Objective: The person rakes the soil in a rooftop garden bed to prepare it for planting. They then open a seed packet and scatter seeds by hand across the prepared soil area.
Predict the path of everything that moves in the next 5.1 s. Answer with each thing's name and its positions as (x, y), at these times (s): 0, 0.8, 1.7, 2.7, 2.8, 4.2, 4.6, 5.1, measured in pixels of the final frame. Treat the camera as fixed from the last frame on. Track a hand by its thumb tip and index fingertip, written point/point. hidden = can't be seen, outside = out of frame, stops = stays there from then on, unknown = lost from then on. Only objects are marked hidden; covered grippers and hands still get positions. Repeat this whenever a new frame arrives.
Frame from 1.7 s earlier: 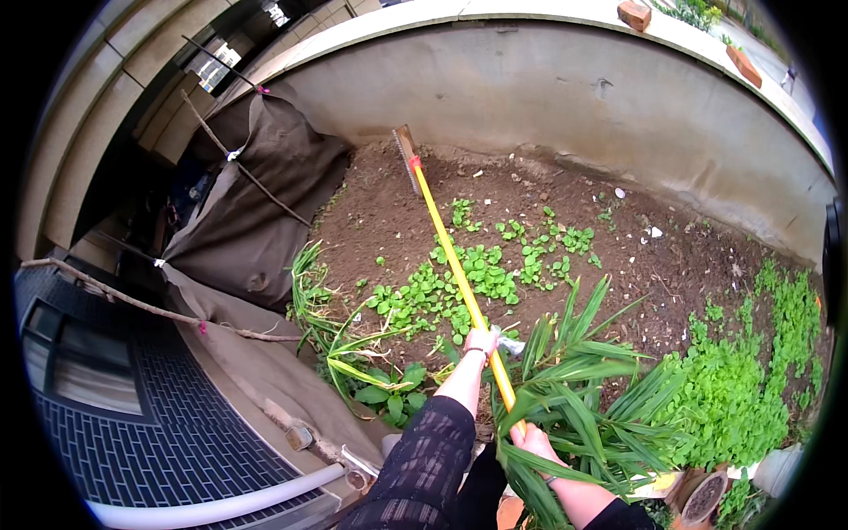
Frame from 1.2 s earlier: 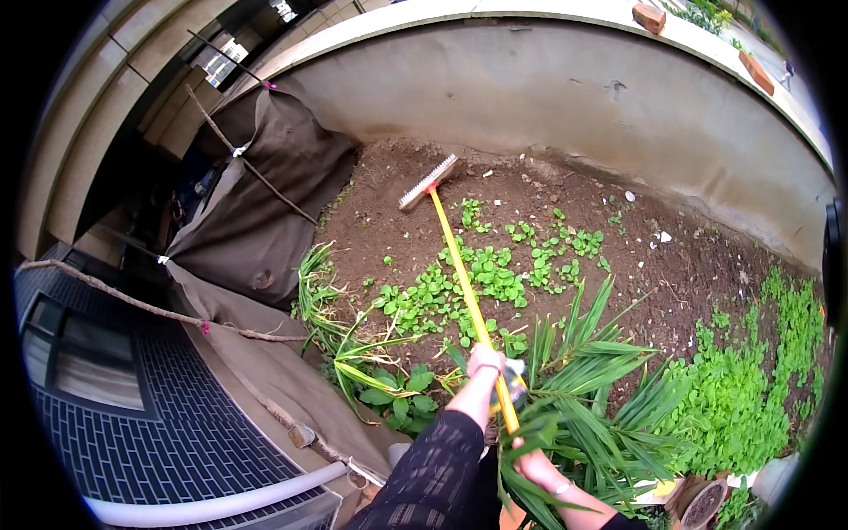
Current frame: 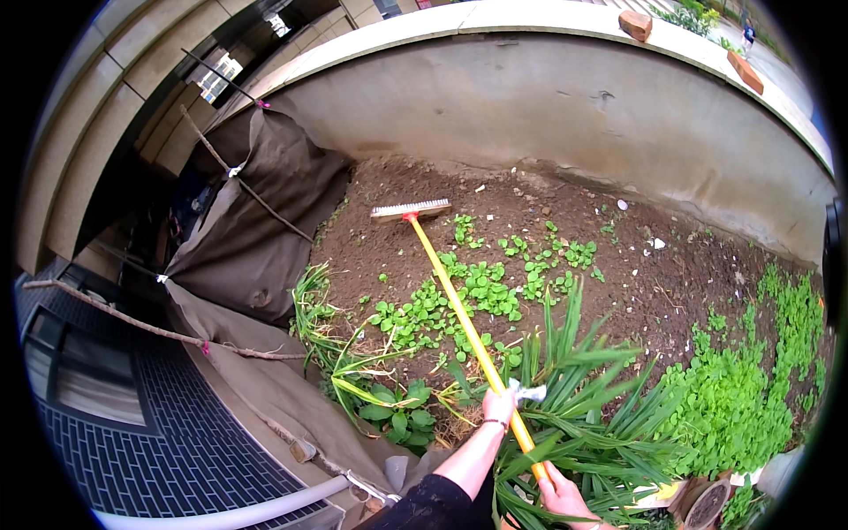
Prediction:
yellow-handled rake brush: (462, 318) (402, 278) (431, 284) (399, 291) (397, 284) (455, 293) (422, 314) (416, 324)
clear plastic bag: (527, 395) (457, 350) (492, 344) (464, 355) (461, 352) (524, 348) (493, 390) (482, 381)
left hand: (512, 390)/(509, 393) (433, 327)/(424, 330) (476, 336)/(469, 340) (445, 331)/(440, 338) (442, 321)/(438, 328) (507, 340)/(503, 346) (476, 381)/(473, 387) (465, 362)/(460, 370)
right hand: (539, 481)/(545, 457) (467, 400)/(473, 414) (522, 402)/(525, 428) (495, 400)/(507, 405) (492, 388)/(503, 395) (549, 425)/(548, 412) (514, 464)/(520, 457) (525, 438)/(528, 429)

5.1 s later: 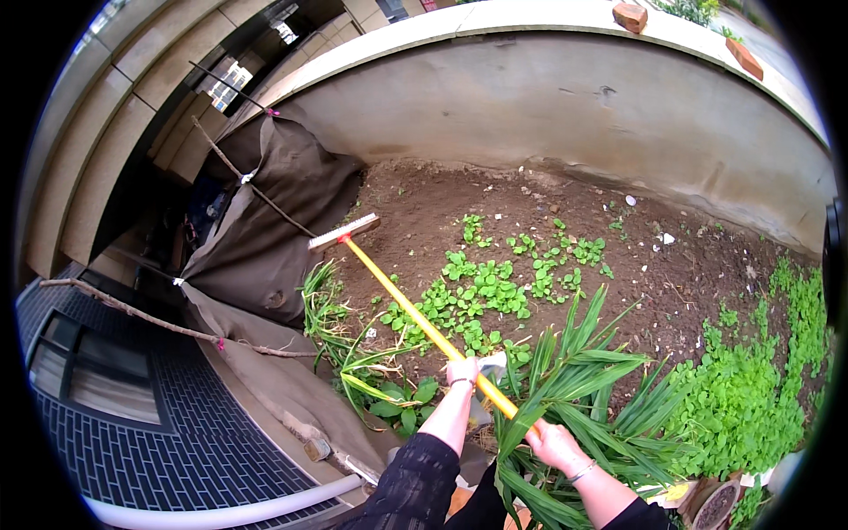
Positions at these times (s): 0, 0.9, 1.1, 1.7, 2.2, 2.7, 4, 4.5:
yellow-handled rake brush: (421, 322) (408, 280) (398, 259) (413, 275) (440, 258) (456, 309) (475, 364) (448, 317)
clear plastic bag: (488, 378) (466, 338) (457, 311) (479, 359) (479, 322) (528, 391) (551, 445) (515, 375)
left hand: (471, 359)/(466, 367) (456, 315)/(456, 320) (445, 292)/(442, 296) (462, 337)/(448, 335) (468, 310)/(452, 310) (512, 389)/(512, 396) (536, 443)/(536, 453) (502, 373)/(502, 379)
right hand: (526, 434)/(530, 425) (498, 384)/(500, 363) (476, 350)/(477, 331) (483, 399)/(484, 384) (480, 358)/(480, 350) (545, 487)/(546, 466) outside/(577, 511) (543, 473)/(549, 452)

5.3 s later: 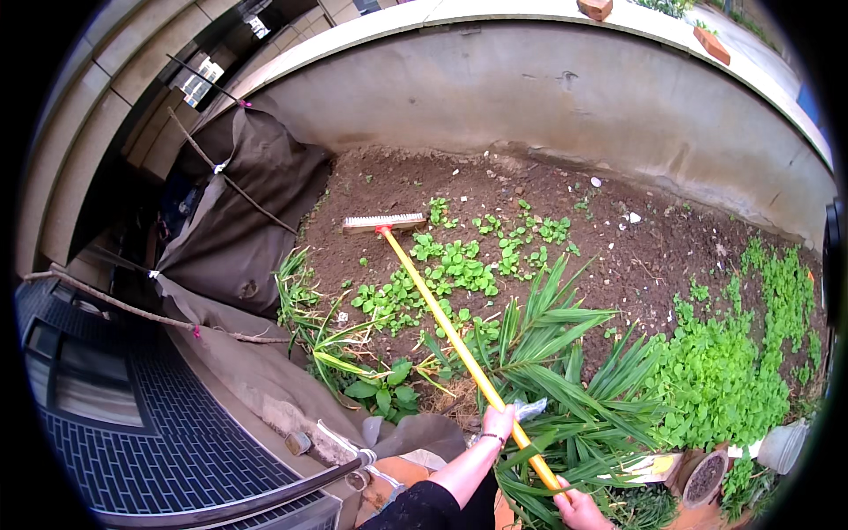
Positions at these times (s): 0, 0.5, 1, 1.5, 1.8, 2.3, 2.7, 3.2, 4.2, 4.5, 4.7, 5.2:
yellow-handled rake brush: (453, 337) (437, 292) (451, 311) (445, 309) (409, 291) (405, 327) (379, 359) (390, 346) (431, 354) (447, 352) (423, 338) (405, 353)
clear plastic bag: (529, 411) (496, 348) (509, 352) (514, 363) (464, 331) (474, 394) (469, 419) (469, 395) (516, 417) (525, 420) (490, 390) (477, 413)
left hand: (511, 407)/(511, 413) (476, 343)/(475, 347) (492, 347)/(491, 355) (489, 352)/(489, 358) (450, 322)/(448, 333) (463, 378)/(457, 383) (451, 407)/(451, 415) (456, 399)/(452, 406) (503, 416)/(496, 424) (506, 409)/(500, 415) (478, 383)/(476, 390) (460, 399)/(456, 406)
right hand: (560, 498)/(559, 484) (512, 443)/(520, 420) (545, 441)/(549, 422) (537, 450)/(542, 427) (506, 411)/(505, 397) (506, 462)/(505, 443) (518, 480)/(517, 460) (517, 476)/(513, 454) (556, 499)/(557, 478) (555, 497)/(558, 476) (531, 472)/(534, 452) (518, 482)/(516, 462)

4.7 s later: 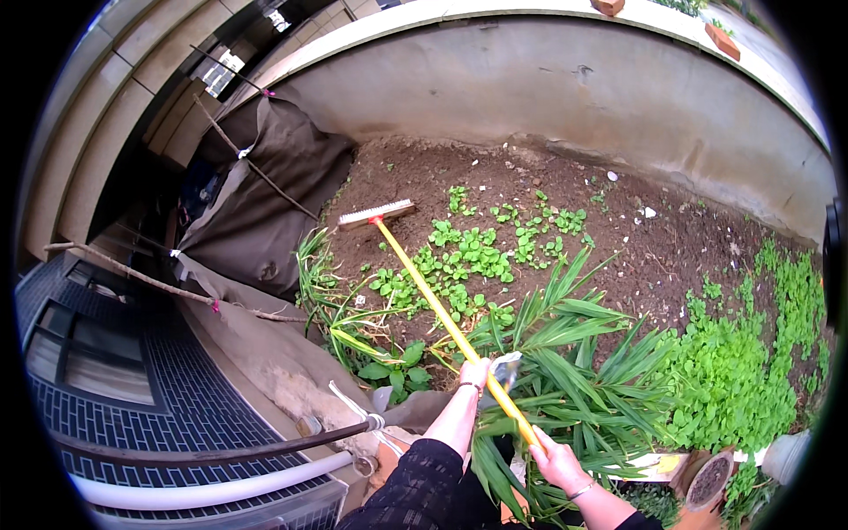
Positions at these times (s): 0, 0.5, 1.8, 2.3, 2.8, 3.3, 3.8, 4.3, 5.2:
yellow-handled rake brush: (441, 314) (423, 330) (516, 266) (551, 275) (665, 341) (690, 371) (661, 363) (646, 354) (553, 354)
clear plastic bag: (504, 371) (489, 393) (547, 325) (578, 336) (645, 408) (672, 425) (543, 430) (565, 478) (468, 461)
left hand: (492, 363)/(489, 370) (474, 378)/(469, 386) (536, 315)/(531, 321) (566, 331)/(562, 337) (666, 407)/(660, 413) (667, 423)/(660, 417) (539, 441)/(535, 433) (563, 468)/(555, 474) (445, 452)/(443, 441)
right hand: (538, 452)/(542, 432) (524, 461)/(524, 441) (556, 408)/(565, 389) (581, 437)/(591, 418) (650, 520)/(667, 499) (667, 501)/(673, 481) (643, 443)/(641, 445) (635, 397)/(630, 406) (516, 371)/(501, 385)

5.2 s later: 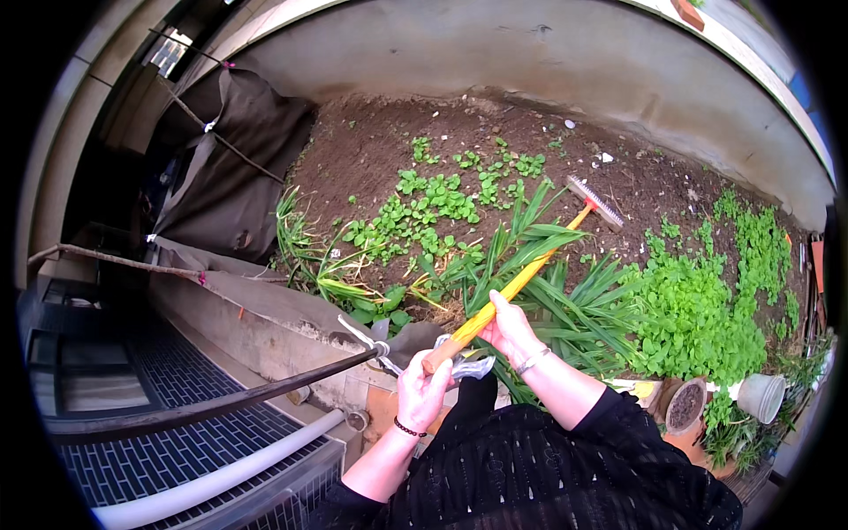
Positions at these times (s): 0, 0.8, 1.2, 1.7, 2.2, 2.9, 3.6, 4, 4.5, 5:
yellow-handled rake brush: (525, 276) (482, 274) (507, 267) stops
clear plastic bag: (469, 367) (442, 375) (457, 362) (564, 352) (599, 350) (575, 357) (587, 353) (576, 367) (588, 369) (562, 377)
yellow and green seed packet: hidden hidden hidden hidden hidden hidden (587, 360) (568, 367) (545, 375) (523, 382)
left hand: (449, 361)/(445, 353) (422, 362)/(428, 360) (431, 355)/(445, 342) (546, 361)/(546, 329) (563, 350)/(571, 338) (575, 344)/(582, 324) (538, 347)/(542, 348) (543, 365)/(546, 369) (531, 388)/(529, 390) (521, 398)/(515, 400)
right hand: (495, 290)/(483, 304) (433, 292)/(430, 313) (490, 337)/(486, 329) (578, 366)/(581, 359) (646, 332)/(641, 331) (609, 336)/(611, 325) (641, 330)/(638, 336) (621, 344)/(615, 354) (606, 395)/(588, 384) (543, 382)/(533, 364)

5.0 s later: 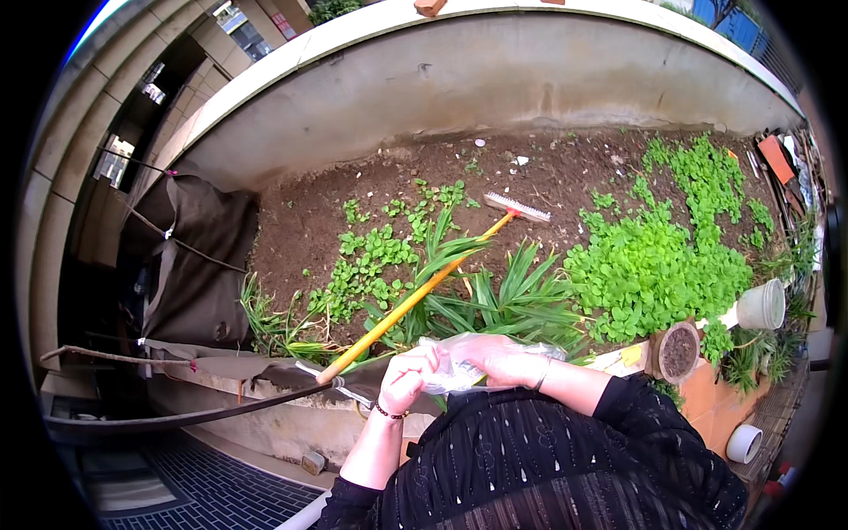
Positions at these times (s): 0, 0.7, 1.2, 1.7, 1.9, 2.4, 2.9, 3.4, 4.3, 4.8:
clear plastic bag: (480, 360) (490, 374) (561, 364) (557, 350) (565, 335) (558, 303) (480, 369) (452, 326) (526, 388) (538, 389)
yellow and green seed packet: (458, 378) (519, 309) (496, 316) (474, 319) (474, 323) (471, 319) (521, 330) (519, 301) (511, 375) (510, 377)
left hand: (427, 381)/(426, 385) (436, 362)/(429, 356) (489, 348)/(496, 343) (457, 325)/(463, 312) (449, 323)/(454, 311) (426, 322)/(435, 308) (415, 332)/(413, 320) (393, 309)/(399, 300) (511, 352)/(512, 349) (509, 350)/(507, 350)
right hand: (476, 372)/(462, 360) (529, 322)/(517, 313) (514, 328)/(506, 321) (513, 337)/(505, 329) (514, 338)/(510, 330) (529, 323)/(521, 315) (547, 300)/(545, 296) (551, 290)/(554, 286) (511, 347)/(517, 343) (502, 340)/(510, 340)

